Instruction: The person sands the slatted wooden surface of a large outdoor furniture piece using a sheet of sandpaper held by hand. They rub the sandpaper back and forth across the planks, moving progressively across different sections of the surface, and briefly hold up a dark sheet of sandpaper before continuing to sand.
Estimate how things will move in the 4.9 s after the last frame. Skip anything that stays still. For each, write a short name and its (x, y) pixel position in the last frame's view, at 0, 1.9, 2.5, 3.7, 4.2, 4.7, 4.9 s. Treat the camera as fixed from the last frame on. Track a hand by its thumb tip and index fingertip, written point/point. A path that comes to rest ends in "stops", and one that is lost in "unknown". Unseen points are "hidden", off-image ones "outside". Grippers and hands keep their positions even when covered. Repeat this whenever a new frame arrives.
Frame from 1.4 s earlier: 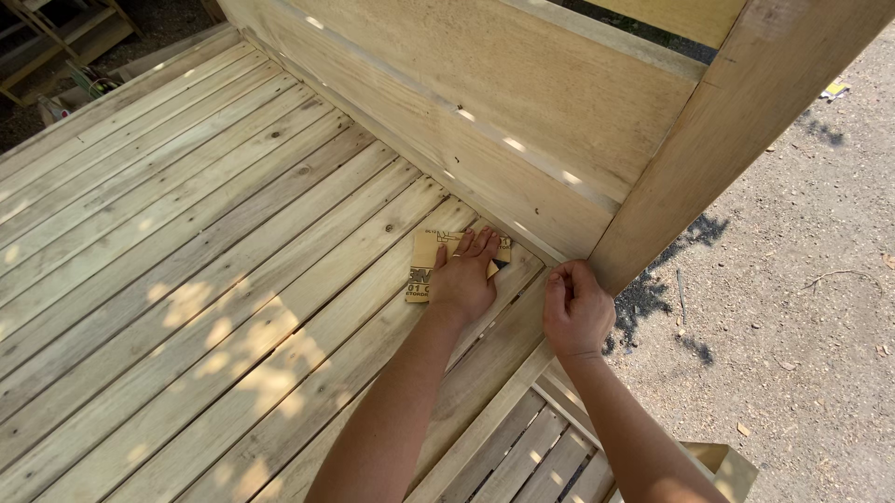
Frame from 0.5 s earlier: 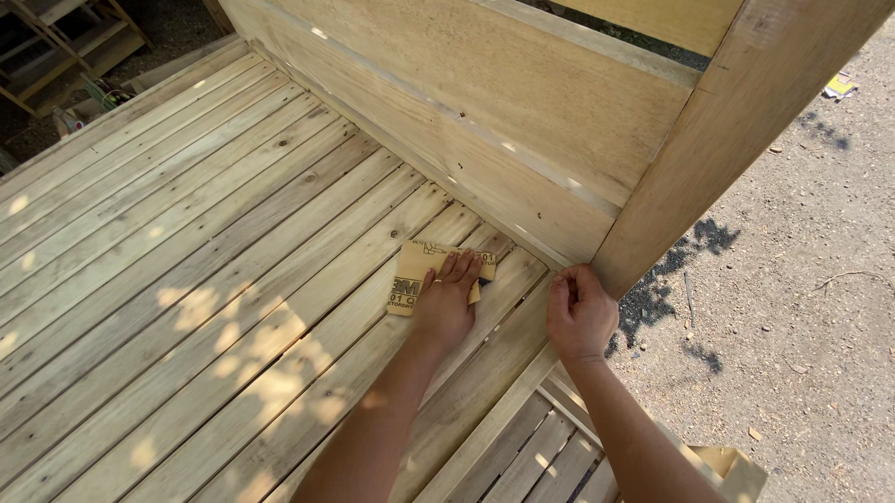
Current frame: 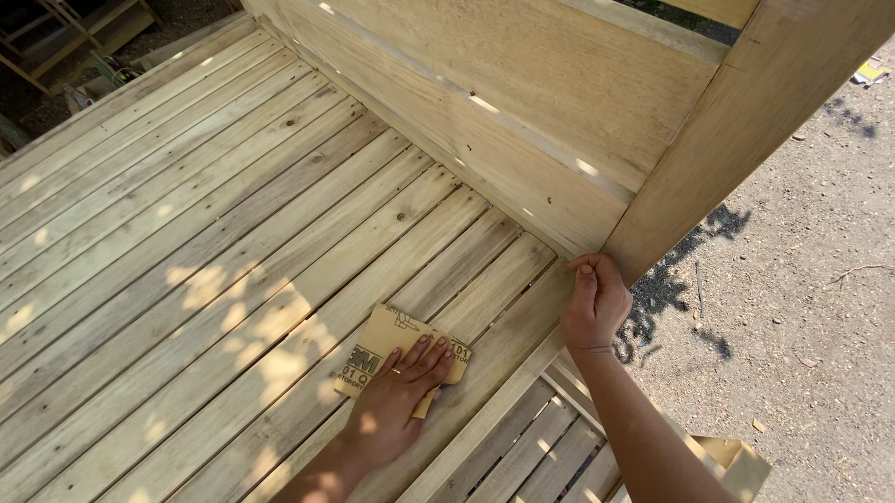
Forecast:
sandpaper sheet with tan printed backing and black grit: (403, 363) outside (406, 272) (266, 335) (443, 181) (396, 212) (429, 182)
left hand: (436, 395)/(455, 354) (249, 498)/(256, 456) (305, 302)/(317, 295) (207, 460)/(173, 452) (214, 452)/(170, 455) (217, 453)/(178, 450) (221, 445)/(178, 447)
right hand: (590, 266)/(576, 267) (590, 236)/(580, 239) (420, 267)/(416, 252) (287, 363)/(260, 324) (414, 213)/(412, 177) (384, 245)/(371, 209) (403, 215)/(405, 175)

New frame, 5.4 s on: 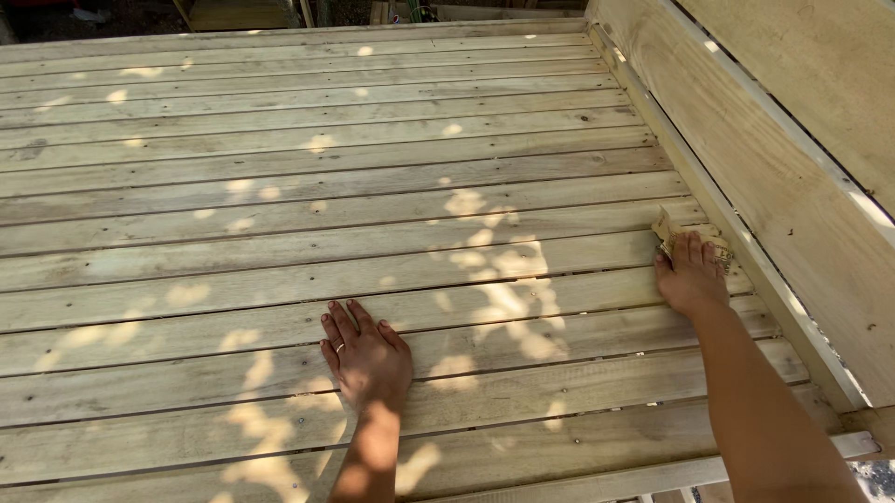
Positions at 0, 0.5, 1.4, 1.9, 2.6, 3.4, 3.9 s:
sandpaper sheet with tan printed backing and black grit: (689, 245) (599, 255) (565, 251) (643, 264) (530, 308) (633, 261) (646, 228)
left hand: (380, 323)/(347, 300) (364, 326)/(335, 302) (468, 314)/(443, 280) (460, 311)/(437, 279) (461, 309)/(439, 277) (461, 312)/(438, 278) (455, 316)/(435, 282)
right hand: (639, 246)/(663, 221) (573, 274)/(577, 236) (556, 278)/(568, 241) (613, 289)/(629, 250) (556, 348)/(553, 303) (600, 280)/(616, 243) (608, 240)/(629, 211)

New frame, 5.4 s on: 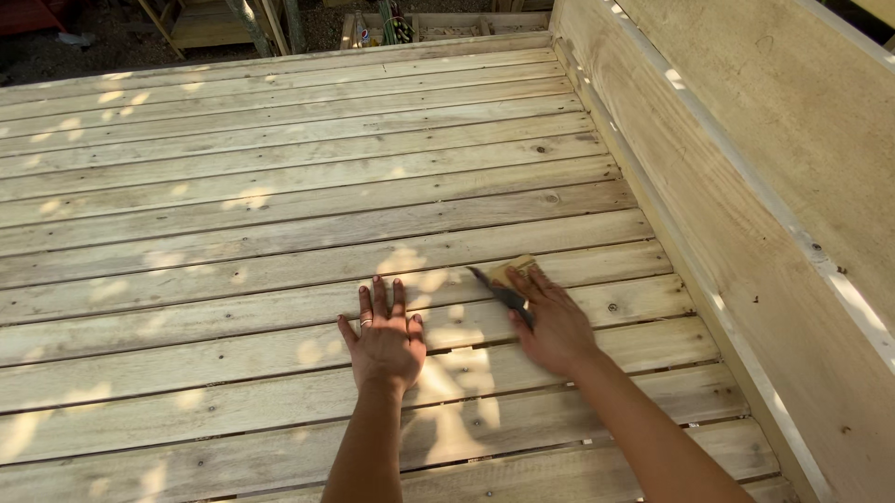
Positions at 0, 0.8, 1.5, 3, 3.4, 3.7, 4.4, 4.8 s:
sandpaper sheet with tan printed backing and black grit: (509, 282) (497, 274) (467, 274) (463, 304) (631, 281) (561, 300) (686, 369) (283, 443)
left hand: (416, 318)/(396, 281) (411, 313)/(395, 277) (413, 311)/(398, 272) (411, 310)/(395, 273) (410, 309)/(394, 275) (407, 306)/(393, 271) (325, 375)/(320, 339) outside
right hand: (513, 314)/(501, 276) (494, 305)/(496, 265) (468, 319)/(461, 274) (479, 337)/(470, 291) (606, 303)/(617, 278) (553, 329)/(551, 292) (635, 389)/(642, 335) (307, 496)/(267, 449)

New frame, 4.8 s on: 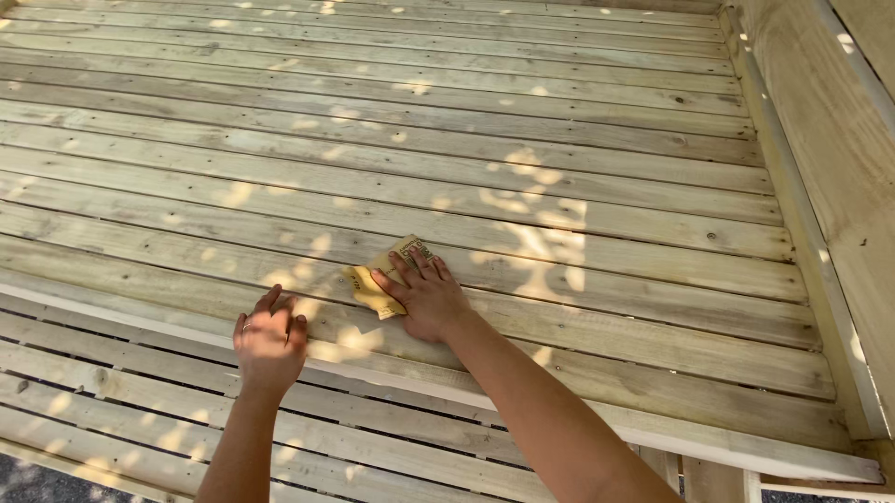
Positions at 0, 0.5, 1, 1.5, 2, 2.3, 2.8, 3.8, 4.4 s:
sandpaper sheet with tan printed backing and black grit: (392, 275) (567, 284) (482, 257) (425, 220) (521, 286) (432, 214) (530, 308) (346, 293) (541, 348)
left hand: (309, 311)/(294, 286) (345, 296)/(323, 265) (347, 303)/(324, 271) (401, 313)/(362, 282) (402, 311)/(364, 288) (397, 312)/(361, 288) (396, 307)/(365, 270) (284, 313)/(255, 293) (269, 322)/(235, 327)
right hand: (399, 320)/(379, 276) (556, 313)/(537, 273) (476, 292)/(460, 259) (424, 253)/(415, 220) (514, 316)/(495, 278) (428, 246)/(419, 213) (537, 347)/(502, 299) (359, 318)/(336, 292) (544, 375)/(508, 338)

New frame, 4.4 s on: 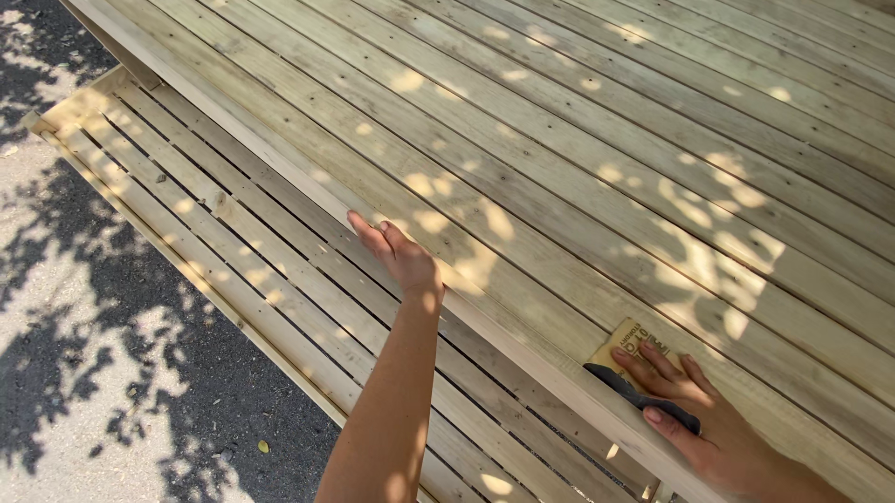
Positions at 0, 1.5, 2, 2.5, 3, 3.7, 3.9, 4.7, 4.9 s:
sandpaper sheet with tan printed backing and black grit: (639, 373) (593, 350) (459, 240) (613, 365) (411, 209) (534, 268) (421, 179) (542, 232) (485, 170)
left hand: (385, 220)/(352, 210) (402, 213)/(365, 205) (392, 238)/(360, 224) (387, 230)/(354, 220) (382, 230)/(352, 219) (390, 227)/(349, 222) (392, 232)/(350, 224) (407, 248)/(344, 226) (403, 242)/(339, 226)
right hand: (631, 402)/(604, 346) (587, 402)/(566, 337) (463, 287)/(447, 256) (610, 403)/(584, 362) (416, 247)/(409, 223) (537, 308)/(523, 270) (415, 217)/(412, 179) (524, 279)/(517, 238) (463, 213)/(460, 175)

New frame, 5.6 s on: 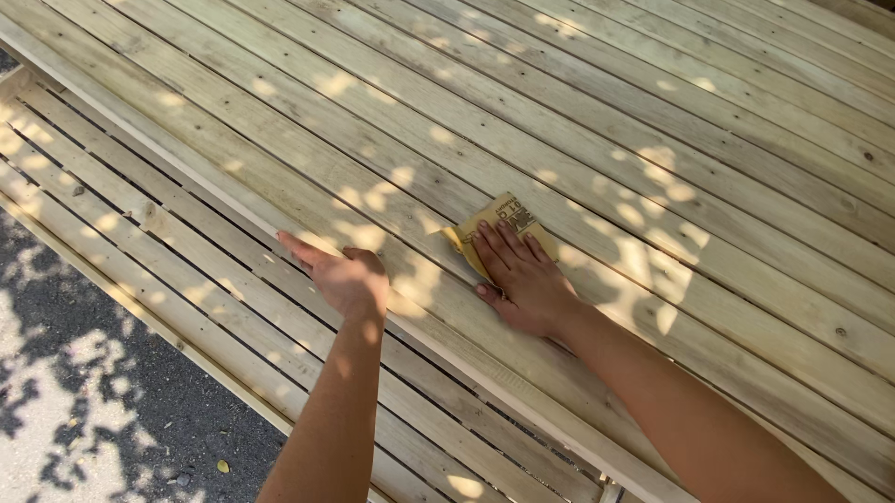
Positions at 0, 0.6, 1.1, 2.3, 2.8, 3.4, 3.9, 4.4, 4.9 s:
sandpaper sheet with tan printed backing and black grit: (501, 238) (586, 308) (405, 194) (418, 239) (532, 316) (550, 236) (524, 207) (597, 275) (526, 192)
left hand: (349, 252)/(277, 238) (347, 241)/(276, 231) (331, 245)/(278, 245) (333, 236)/(277, 234) (334, 243)/(282, 244) (375, 230)/(321, 191) (461, 211)/(434, 184) (453, 204)/(425, 179) (444, 205)/(421, 181)
right hand: (476, 288)/(478, 235) (571, 368)/(551, 313) (393, 243)/(385, 198) (411, 289)/(392, 257) (532, 371)/(510, 327) (525, 276)/(520, 235) (504, 251)/(505, 209) (572, 321)/(562, 274) (500, 238)/(498, 198)

